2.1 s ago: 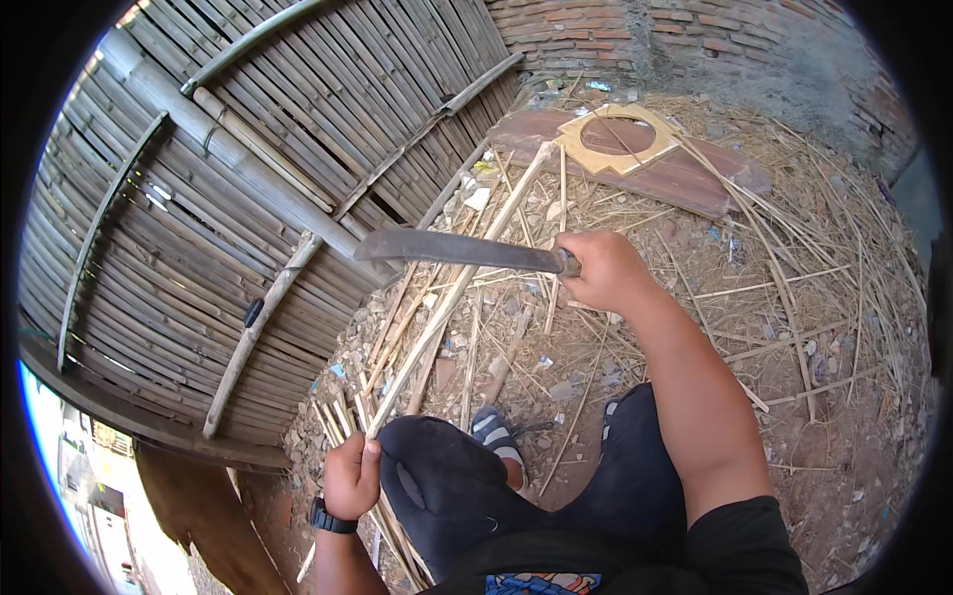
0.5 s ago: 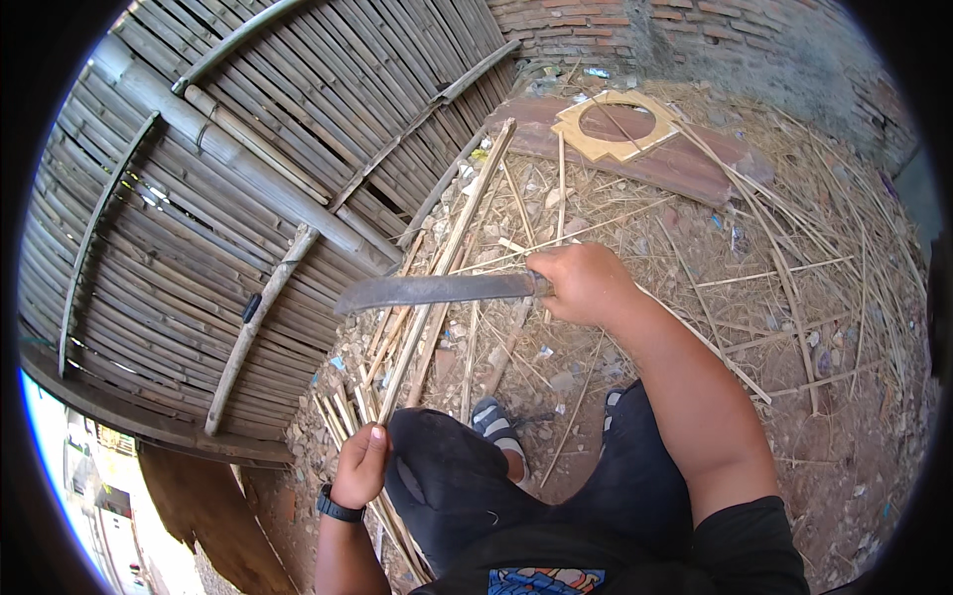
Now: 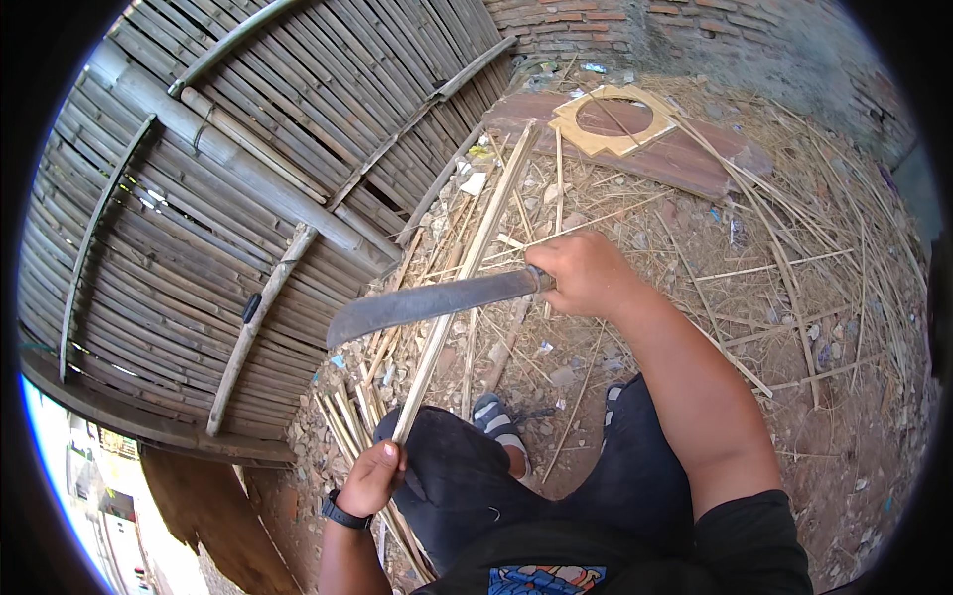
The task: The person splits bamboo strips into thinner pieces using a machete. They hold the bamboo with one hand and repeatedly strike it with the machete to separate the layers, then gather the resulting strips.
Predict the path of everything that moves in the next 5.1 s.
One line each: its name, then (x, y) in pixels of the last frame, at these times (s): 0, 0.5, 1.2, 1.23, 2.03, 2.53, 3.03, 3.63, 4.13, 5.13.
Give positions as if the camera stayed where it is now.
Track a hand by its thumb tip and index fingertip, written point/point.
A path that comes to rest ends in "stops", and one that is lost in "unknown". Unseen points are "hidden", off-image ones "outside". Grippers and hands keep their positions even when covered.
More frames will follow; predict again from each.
machete: (450, 297) (465, 275) (455, 277) (450, 300) (443, 333) (451, 318) (517, 186) (606, 134) (482, 219) (451, 301)
long bamboo strip: (454, 302) (434, 307) (426, 309) (418, 323) (441, 317) (465, 301) (431, 300) (426, 290) (450, 275) (453, 282)
left hand: (390, 444)/(401, 470) (376, 439)/(374, 460) (374, 439)/(362, 448) (375, 438)/(362, 445) (375, 441)/(374, 456) (387, 427)/(383, 448) (369, 433)/(369, 457) (367, 418)/(365, 442) (407, 407)/(386, 429) (410, 428)/(407, 444)
right hand: (555, 279)/(549, 257) (552, 272)/(552, 260) (544, 287)/(539, 268) (540, 300)/(532, 280) (526, 312)/(528, 294) (542, 303)/(533, 289) (571, 247)/(572, 230) (587, 207)/(600, 209) (558, 270)/(553, 243) (546, 291)/(540, 275)

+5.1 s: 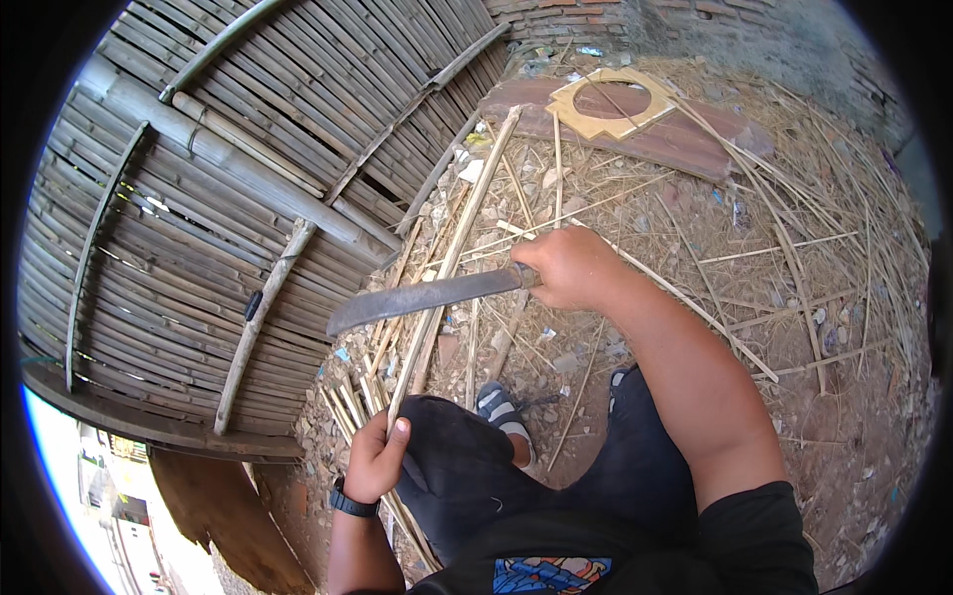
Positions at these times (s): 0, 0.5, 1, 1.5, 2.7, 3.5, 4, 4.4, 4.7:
machete: (444, 292) (444, 296) (455, 277) (488, 216) (476, 223) (594, 97) (506, 190) (501, 188) (529, 149)
long bamboo strip: (445, 272) (448, 272) (426, 259) (373, 261) (293, 258) (531, 128) (476, 147) (458, 157) (461, 173)
left hand: (407, 420)/(406, 437) (406, 418)/(405, 438) (394, 428)/(400, 448) (371, 397)/(382, 423) (405, 271)/(368, 260) (571, 282)/(585, 288) (440, 273)/(464, 293) (382, 331)/(387, 346) (372, 363)/(372, 373)
right hand: (540, 278)/(533, 262) (530, 258)/(524, 246) (552, 268)/(545, 249) (582, 229)/(580, 209) (536, 286)/(541, 266) (549, 203)/(563, 202) (586, 220)/(594, 200) (588, 213)/(590, 193) (595, 208)/(602, 192)

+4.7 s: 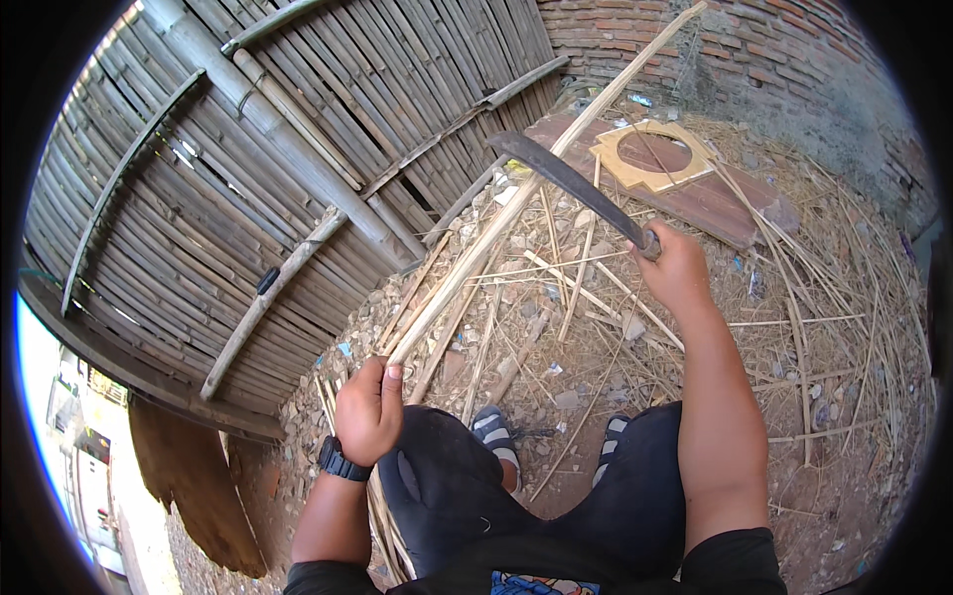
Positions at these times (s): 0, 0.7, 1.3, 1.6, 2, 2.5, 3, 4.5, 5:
machete: (584, 190) (558, 231) (545, 233) (536, 240) (551, 237) (526, 263) (504, 288) (517, 268) (518, 257)
long bamboo strip: (520, 201) (455, 205) (472, 226) (485, 230) (547, 290) (515, 253) (533, 268) (533, 258) (527, 232)
left hand: (397, 366)/(392, 376) (370, 368)/(365, 373) (383, 374)/(372, 374) (389, 384)/(375, 383) (392, 409)/(379, 414) (372, 420)/(357, 431) (386, 433)/(365, 447) (413, 422)/(384, 438) (416, 424)/(391, 440)
right hand: (634, 259)/(643, 245) (643, 265)/(648, 252) (627, 271)/(630, 254) (616, 274)/(616, 253) (611, 280)/(621, 264) (602, 288)/(609, 270) (581, 309)/(587, 292) (583, 305)/(593, 282) (583, 298)/(592, 278)

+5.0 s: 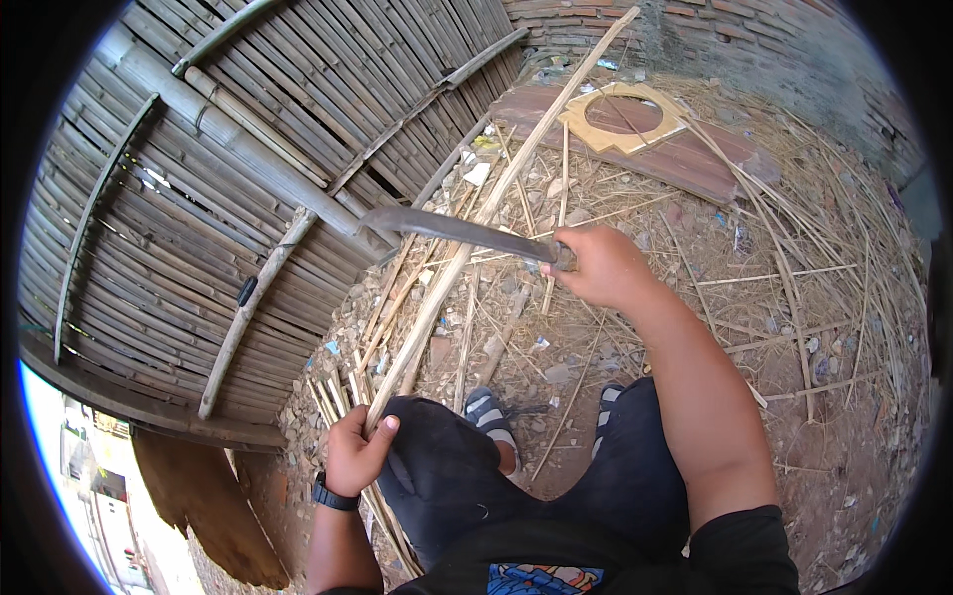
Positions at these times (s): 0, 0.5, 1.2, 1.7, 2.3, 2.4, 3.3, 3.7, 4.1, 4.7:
machete: (479, 235) (480, 249) (569, 164) (550, 175) (608, 144) (594, 153) (663, 132) (716, 140) (658, 124) (654, 125)
long bamboo strip: (487, 208) (478, 232) (459, 250) (485, 259) (491, 261) (484, 264) (479, 241) (504, 280) (504, 275) (516, 283)
left hand: (396, 419)/(375, 438) (347, 458)/(337, 475) (312, 477)/(312, 490) (317, 473)/(312, 495) (307, 486)/(309, 513) (306, 494)/(309, 520) (302, 498)/(308, 518) (312, 506)/(314, 527) (312, 507)/(312, 524) (319, 499)/(311, 489)
right hand: (553, 270)/(560, 249) (567, 270)/(565, 248) (592, 236)/(605, 226) (593, 233)/(604, 221) (617, 214)/(637, 200) (608, 224)/(627, 207) (654, 199)/(674, 195) (667, 177)/(671, 190) (625, 190)/(636, 199) (599, 182)/(596, 191)

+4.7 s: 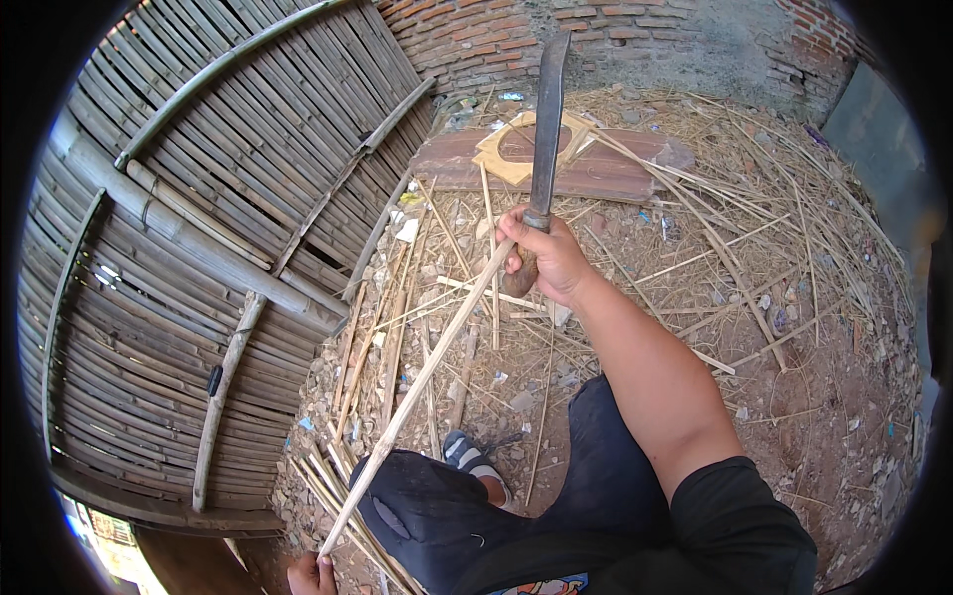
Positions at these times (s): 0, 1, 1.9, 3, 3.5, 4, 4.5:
machete: (545, 153) (429, 203) (447, 215) (403, 329) (402, 346) (386, 257) (439, 206)
long bamboo strip: (454, 324) (423, 334) (383, 354) (387, 365) (393, 373) (389, 354) (409, 334)
left hand: (327, 561)/(317, 554) (386, 514)/(383, 517) (344, 516)/(345, 534) (350, 520)/(349, 538) (353, 534)/(360, 555) (351, 513)/(362, 534) (335, 470)/(326, 464)
right hand: (505, 218)/(506, 226) (416, 316)/(421, 315) (490, 271)/(500, 254) (475, 317)/(476, 296) (478, 321)/(478, 302) (434, 349)/(439, 346) (409, 291)/(415, 298)

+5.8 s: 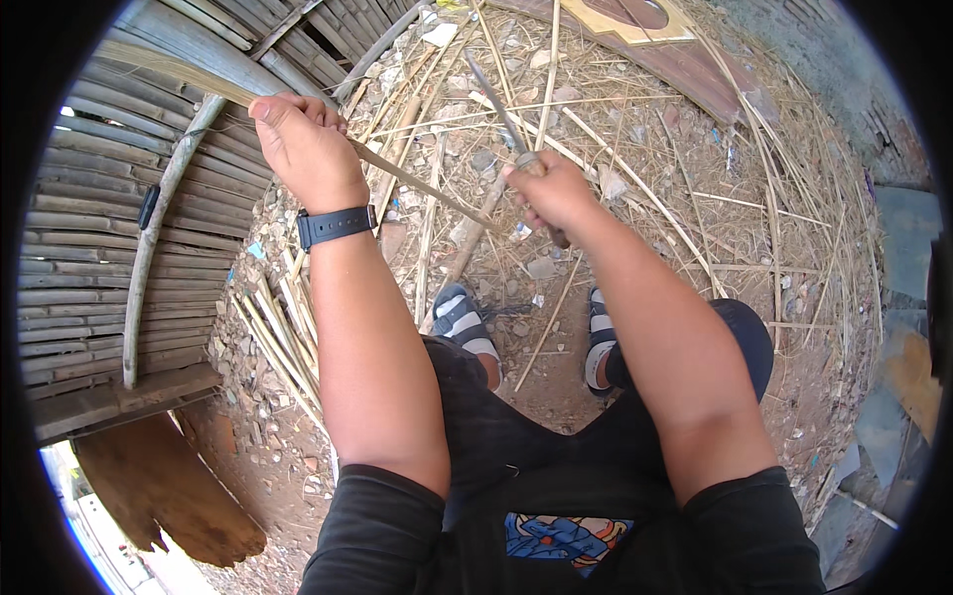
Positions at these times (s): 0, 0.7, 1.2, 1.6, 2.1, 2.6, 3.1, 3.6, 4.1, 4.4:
machete: (506, 122) (444, 225) (484, 235) (451, 248) (449, 251) (453, 245) (469, 218) (468, 214) (477, 211) (528, 246)
long bamboo strip: (350, 146) (323, 177) (336, 174) (335, 174) (336, 178) (338, 178) (355, 163) (388, 147) (381, 152) (380, 153)
left hand: (240, 101)/(296, 106) (206, 150)/(247, 148) (211, 139)/(265, 139) (203, 145)/(260, 141) (197, 150)/(257, 143) (204, 146)/(263, 141) (195, 139)/(268, 127) (250, 104)/(319, 104) (249, 114)/(314, 113) (250, 117)/(313, 116)
right hand: (507, 178)/(527, 174) (469, 287)/(474, 266) (494, 288)/(500, 277) (471, 297)/(479, 278) (475, 294)/(480, 281) (485, 309)/(494, 289) (485, 288)/(497, 272) (493, 283)/(505, 268) (494, 282)/(504, 270) (521, 303)/(536, 294)

